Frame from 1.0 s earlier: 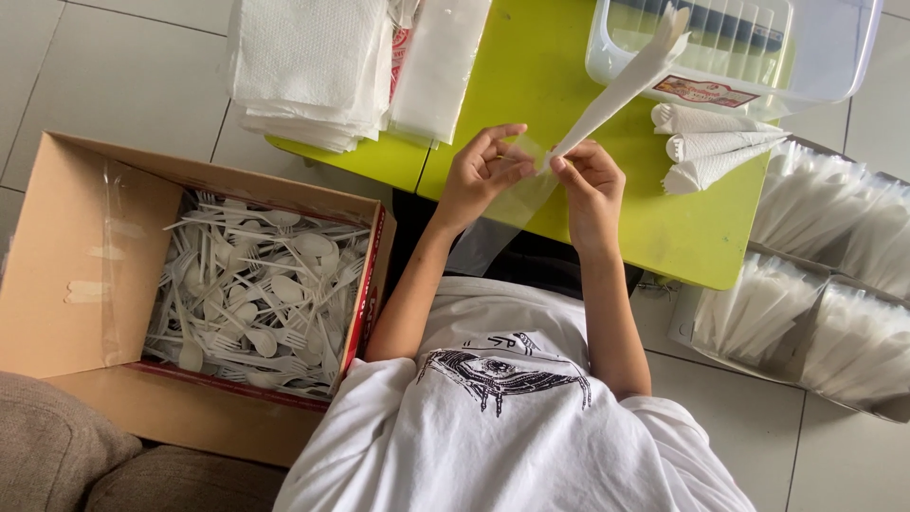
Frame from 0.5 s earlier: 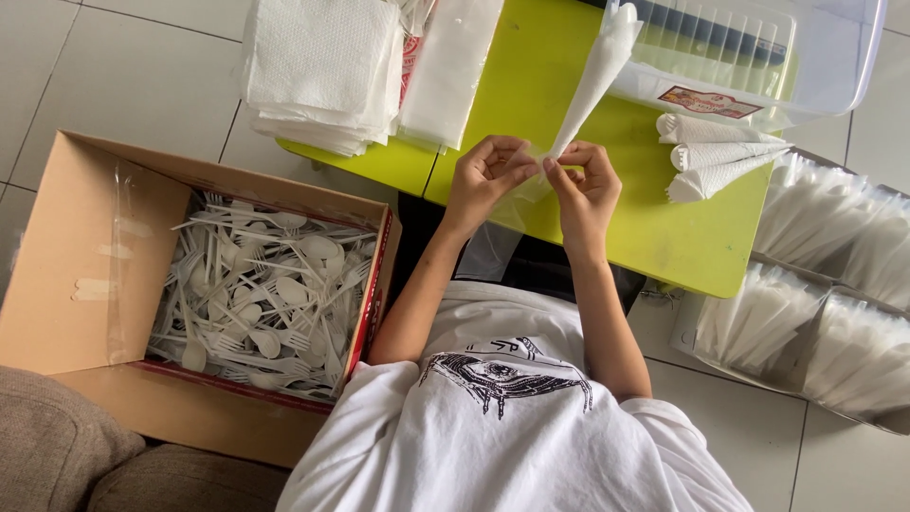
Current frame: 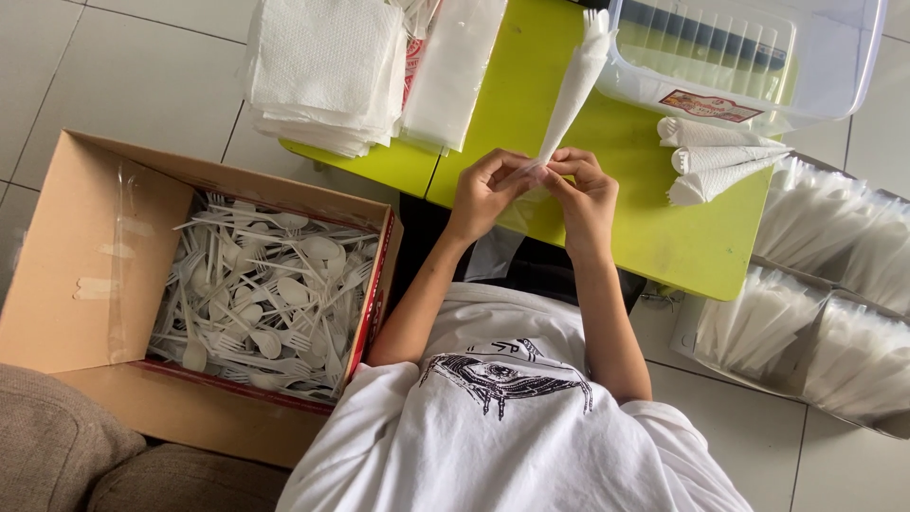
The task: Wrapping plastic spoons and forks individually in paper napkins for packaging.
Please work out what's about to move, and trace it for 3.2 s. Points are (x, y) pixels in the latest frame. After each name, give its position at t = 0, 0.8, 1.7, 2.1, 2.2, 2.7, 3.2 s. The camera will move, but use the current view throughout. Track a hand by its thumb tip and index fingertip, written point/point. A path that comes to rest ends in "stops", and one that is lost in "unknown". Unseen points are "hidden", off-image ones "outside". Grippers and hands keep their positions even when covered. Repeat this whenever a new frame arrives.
napkin-wrapped plastic cutlery: (573, 90) (599, 142) (577, 153) (557, 174) (548, 185) (537, 194) (568, 213)
clear plastic sleeve: (506, 225) (512, 229) (519, 230) (532, 230) (537, 227) (548, 210) (585, 221)
left hand: (537, 179)/(536, 164) (531, 194)/(535, 175) (546, 195)/(546, 177) (562, 185)/(559, 164) (562, 181)/(560, 155) (549, 160)/(545, 127) (577, 174)/(582, 162)
right hand: (538, 171)/(542, 168) (554, 171)/(559, 158) (622, 134)/(623, 120) (599, 141)/(601, 125) (590, 145)/(594, 134) (553, 190)/(587, 130) (596, 229)/(602, 220)

